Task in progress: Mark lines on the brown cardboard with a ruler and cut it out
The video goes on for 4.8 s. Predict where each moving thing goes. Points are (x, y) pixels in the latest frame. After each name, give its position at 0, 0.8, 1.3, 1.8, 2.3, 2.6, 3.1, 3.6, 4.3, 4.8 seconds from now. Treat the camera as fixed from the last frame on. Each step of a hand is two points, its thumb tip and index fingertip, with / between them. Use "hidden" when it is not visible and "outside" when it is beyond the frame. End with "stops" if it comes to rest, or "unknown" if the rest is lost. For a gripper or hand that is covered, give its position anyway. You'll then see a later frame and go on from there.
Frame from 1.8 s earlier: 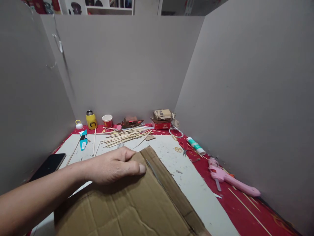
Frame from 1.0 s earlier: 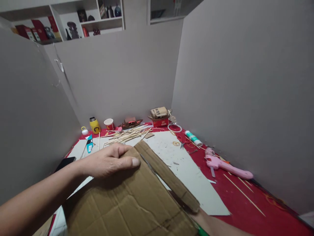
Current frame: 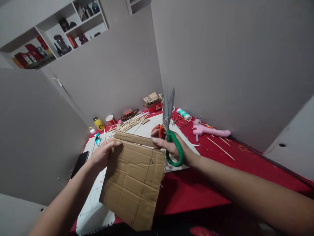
brown cardboard sheet: (134, 178) (145, 159) (143, 129) (123, 132) (98, 128) (99, 129) (99, 129) (107, 132) (109, 133) (110, 135)
large green and red handled scissors: (167, 132) (179, 118) (190, 122) (168, 139) (158, 146) (149, 159) (148, 153) (149, 152) (150, 151) (151, 151)
right hand: (152, 139)/(152, 138) (159, 129)/(161, 124) (165, 126)/(168, 126) (149, 148)/(152, 145) (149, 149)/(150, 155) (147, 158)/(150, 175) (148, 149)/(151, 172) (149, 148)/(150, 171) (148, 149)/(153, 167) unknown

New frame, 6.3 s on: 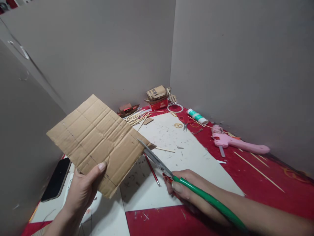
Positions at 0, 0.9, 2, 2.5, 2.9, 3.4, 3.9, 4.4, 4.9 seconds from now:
brown cardboard sheet: (98, 143) (101, 145) (109, 149) (108, 149) (109, 150) (113, 155) stops
large green and red handled scissors: (169, 174) (169, 175) (168, 174) (167, 174) (168, 174) (170, 176) (171, 176) (172, 176) (173, 179)
left hand: (107, 162)/(95, 143) (105, 162)/(97, 144) (111, 165)/(106, 146) (111, 164)/(106, 147) (112, 164)/(108, 147) (117, 171)/(112, 151) (117, 171)/(114, 153) (117, 171)/(113, 151) (107, 157)/(107, 145)
right hand: (171, 181)/(180, 196) (167, 180)/(181, 203) (168, 180)/(179, 197) (167, 179)/(181, 198) (167, 180)/(178, 195) (172, 183)/(174, 198) (170, 183)/(177, 202) (171, 184)/(182, 205) (169, 188)/(183, 209)

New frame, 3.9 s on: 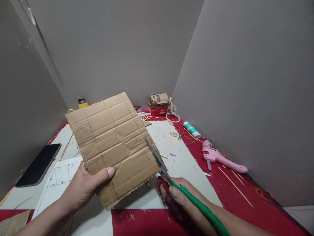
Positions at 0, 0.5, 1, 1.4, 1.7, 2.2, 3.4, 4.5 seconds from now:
brown cardboard sheet: (114, 148) (114, 148) (115, 147) (114, 154) (114, 155) (119, 157) (123, 164) (125, 170)
large green and red handled scissors: (167, 178) (168, 179) (168, 182) (168, 182) (169, 184) (172, 185) (179, 185) (172, 184)
left hand: (117, 165)/(113, 147) (117, 165)/(111, 144) (108, 149)/(106, 137) (110, 160)/(106, 143) (110, 159)/(107, 143) (111, 159)/(108, 142) (115, 164)/(114, 146) (109, 157)/(111, 141)
right hand: (168, 185)/(168, 204) (168, 186)/(172, 208) (166, 190)/(173, 212) (169, 190)/(169, 205) (168, 192)/(171, 207) (169, 195)/(175, 213) (177, 198)/(177, 221) (181, 201)/(165, 211)

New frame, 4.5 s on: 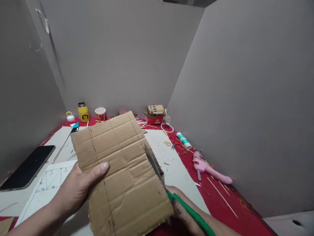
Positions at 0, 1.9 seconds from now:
brown cardboard sheet: (123, 174) (128, 180)
large green and red handled scissors: (166, 189) (172, 193)
left hand: (110, 159)/(110, 144) (116, 166)/(114, 152)
right hand: (174, 203)/(158, 217) (158, 202)/(151, 216)

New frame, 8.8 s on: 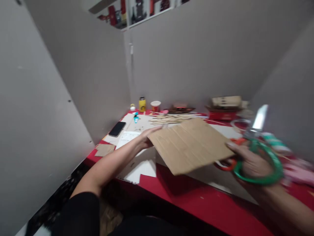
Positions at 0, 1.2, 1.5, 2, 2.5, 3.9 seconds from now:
brown cardboard sheet: (190, 144) (186, 119) (177, 106) (175, 98) (168, 103) (161, 108)
large green and red handled scissors: (252, 143) (236, 144) (240, 144) (217, 145) (215, 148) (214, 148)
right hand: (219, 137)/(233, 150) (210, 144)/(213, 148) (217, 141)/(215, 151) (217, 150)/(206, 155) (213, 151)/(200, 155) (212, 151)/(200, 156)

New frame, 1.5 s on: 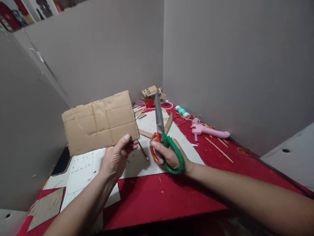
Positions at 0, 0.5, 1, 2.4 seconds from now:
brown cardboard sheet: (101, 123) (89, 118) (92, 122) (90, 128)
large green and red handled scissors: (162, 136) (150, 144) (151, 147) (149, 148)
left hand: (133, 137)/(130, 140) (129, 121)/(126, 125) (131, 125)/(130, 128) (133, 128)/(135, 132)
right hand: (148, 142)/(152, 149) (150, 153)/(148, 156) (148, 154)/(146, 157) (147, 156)/(145, 160)

